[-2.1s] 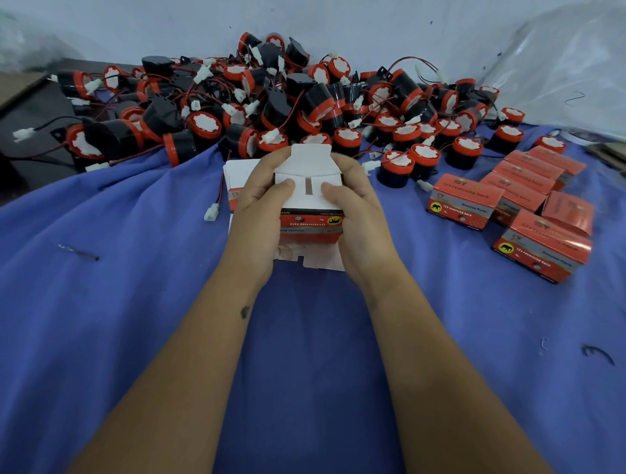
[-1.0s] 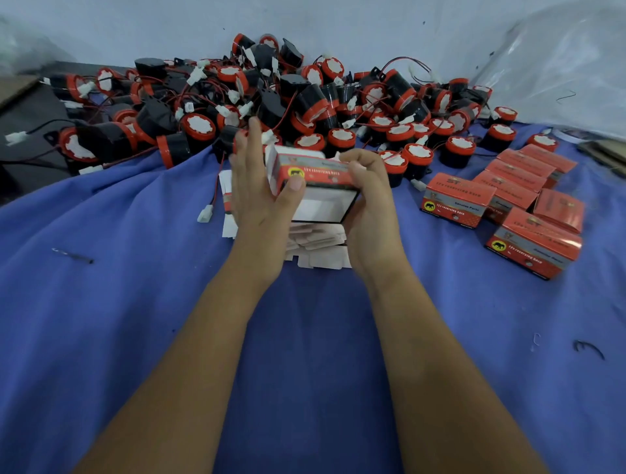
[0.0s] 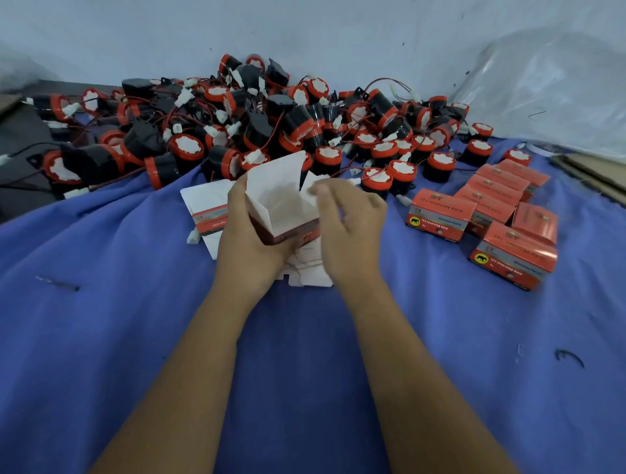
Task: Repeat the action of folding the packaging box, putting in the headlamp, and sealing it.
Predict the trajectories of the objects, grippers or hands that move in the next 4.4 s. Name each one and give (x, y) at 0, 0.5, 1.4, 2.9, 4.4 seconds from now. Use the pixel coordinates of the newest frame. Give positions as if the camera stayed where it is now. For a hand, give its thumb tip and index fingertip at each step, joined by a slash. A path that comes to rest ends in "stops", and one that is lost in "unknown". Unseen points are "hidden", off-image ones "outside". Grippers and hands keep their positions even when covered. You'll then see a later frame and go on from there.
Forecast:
red headlamp packaging box: (286, 210) (283, 206) (273, 209) (298, 234) (292, 231)
black and red headlamp: (376, 184) (367, 180) (369, 200) (283, 226) (279, 225)
left hand: (312, 229)/(256, 173) (304, 228)/(256, 178) (295, 228)/(244, 185) (294, 217)/(284, 199) (286, 215)/(285, 209)
right hand: (326, 187)/(305, 197) (356, 185)/(381, 160) (341, 206)/(373, 179) (345, 185)/(340, 187) (312, 223)/(296, 201)

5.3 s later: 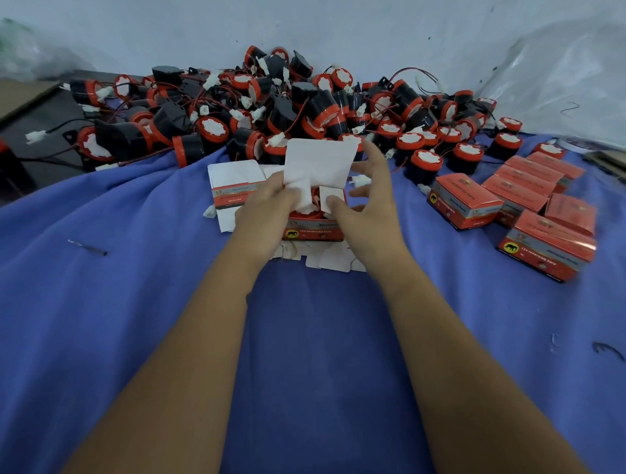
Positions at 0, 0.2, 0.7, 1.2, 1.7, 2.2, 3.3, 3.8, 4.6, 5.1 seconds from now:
red headlamp packaging box: (316, 210) (313, 212) (315, 209) (316, 211) (318, 211) (319, 211) (349, 180) (467, 210) stops
red headlamp packaging box: hidden hidden hidden hidden hidden (234, 185) (234, 185) (297, 197) (310, 182) (312, 183)
left hand: (297, 189)/(307, 184) (288, 198)/(299, 182) (305, 210)/(301, 178) (300, 194)/(302, 177) (304, 203)/(306, 197) (304, 205)/(307, 195) (276, 186)/(292, 160) (306, 215)/(296, 185) (302, 205)/(283, 172) (283, 185)/(289, 190)
right hand: (332, 195)/(357, 140) (351, 207)/(327, 195) (320, 216)/(323, 185) (332, 199)/(328, 185) (335, 207)/(336, 204) (341, 206)/(337, 201) (343, 200)/(366, 184) (408, 187)/(420, 163) (322, 198)/(331, 177) (323, 191)/(332, 176)

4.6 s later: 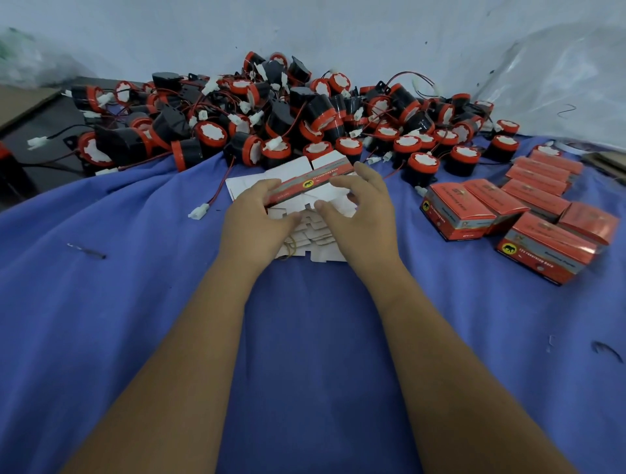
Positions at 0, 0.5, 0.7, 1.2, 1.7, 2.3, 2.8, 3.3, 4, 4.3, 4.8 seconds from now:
red headlamp packaging box: (306, 185) (308, 185) (307, 185) (310, 188) (321, 184) (307, 198) (307, 198) (311, 201) (310, 201) stops
left hand: (299, 208)/(280, 175) (280, 188)/(286, 193) (272, 179)/(279, 183) (274, 175)/(296, 152) (314, 193)/(308, 153) (280, 175)/(291, 147) (282, 163)/(300, 146) (277, 174)/(292, 140) (281, 180)/(298, 151) (282, 180)/(294, 182) (293, 198)/(297, 168)
right hand: (319, 201)/(328, 179) (320, 194)/(329, 179) (317, 194)/(326, 173) (320, 211)/(324, 162) (326, 198)/(355, 143) (317, 181)/(315, 173) (317, 188)/(321, 169) (341, 159)/(309, 159) (319, 190)/(317, 160) (328, 191)/(308, 187) (322, 204)/(322, 169)

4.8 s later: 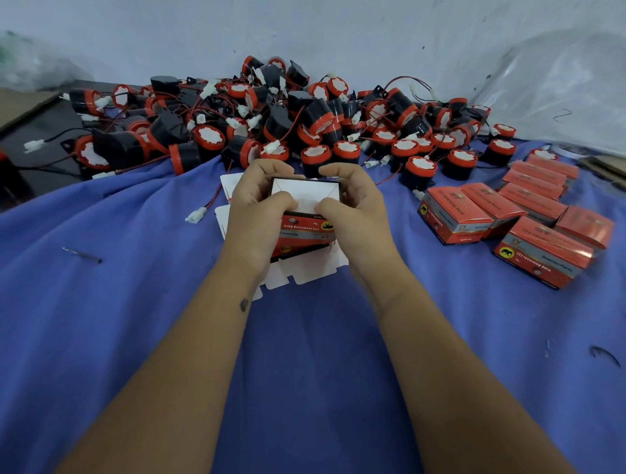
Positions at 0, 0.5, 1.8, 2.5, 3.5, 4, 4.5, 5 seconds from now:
red headlamp packaging box: (305, 210) (301, 198) (301, 193) (244, 161) (283, 174) (296, 198) (297, 198) (305, 212)
black and red headlamp: (419, 172) (419, 172) (419, 172) (419, 172) (378, 177) (304, 185) (294, 199) (289, 204)
left hand: (291, 202)/(294, 172) (287, 175)/(284, 144) (320, 222)/(290, 172) (276, 179)/(229, 164) (301, 197)/(264, 166) (303, 220)/(289, 183) (305, 223)/(292, 182) (301, 194)/(287, 164)
right hand: (320, 208)/(319, 173) (336, 175)/(317, 178) (321, 220)/(301, 216) (360, 183)/(355, 172) (364, 185)/(392, 169) (296, 209)/(315, 161) (299, 205)/(296, 191) (364, 171)/(388, 164)

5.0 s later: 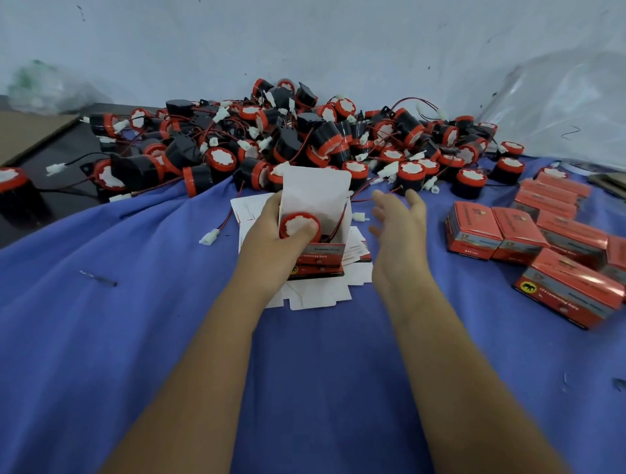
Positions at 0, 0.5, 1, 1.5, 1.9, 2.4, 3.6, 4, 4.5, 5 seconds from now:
red headlamp packaging box: (315, 235) (310, 231) (310, 238) (309, 240) (306, 240) (306, 245) (316, 247) stops
left hand: (311, 218)/(298, 188) (313, 224)/(307, 202) (311, 223)/(311, 197) (309, 223)/(301, 193) (313, 212)/(302, 195) (318, 218)/(302, 192) (300, 222)/(305, 210) (302, 236)/(306, 213) (302, 227)/(309, 207) (296, 228)/(308, 210)
right hand: (374, 195)/(397, 187) (330, 198)/(320, 193) (308, 209)/(297, 205) (328, 228)/(323, 208) (332, 228)/(324, 228) (329, 212)/(318, 194) (340, 229)/(330, 216) (326, 244)/(328, 223) (325, 226)/(327, 214) (333, 230)/(334, 222)

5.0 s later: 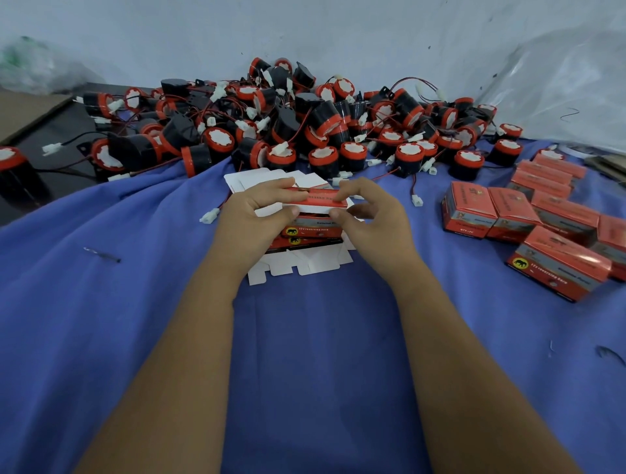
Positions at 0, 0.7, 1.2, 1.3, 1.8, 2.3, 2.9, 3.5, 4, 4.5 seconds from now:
red headlamp packaging box: (313, 212) (310, 214) (375, 180) (413, 196) (478, 217) stops
red headlamp packaging box: (299, 246) (299, 246) (310, 230) (306, 223) (301, 216) (302, 203) (301, 197) (342, 207) (328, 198) (327, 195)
left hand: (296, 205)/(307, 187) (302, 216)/(307, 199) (289, 201)/(301, 183) (293, 215)/(306, 202) (323, 245)/(307, 194) (302, 235)/(285, 179) (270, 211)/(294, 160) (332, 255)/(351, 182) (319, 183)/(311, 155) (307, 181)/(302, 147)
right hand: (332, 207)/(333, 199) (333, 209)/(337, 221) (356, 194)/(383, 176) (392, 196)/(423, 189) (423, 194)/(448, 170) (308, 238)/(317, 189) (287, 225)/(308, 180) (360, 197)/(351, 171) (340, 187)/(338, 175) (324, 179)/(325, 167)

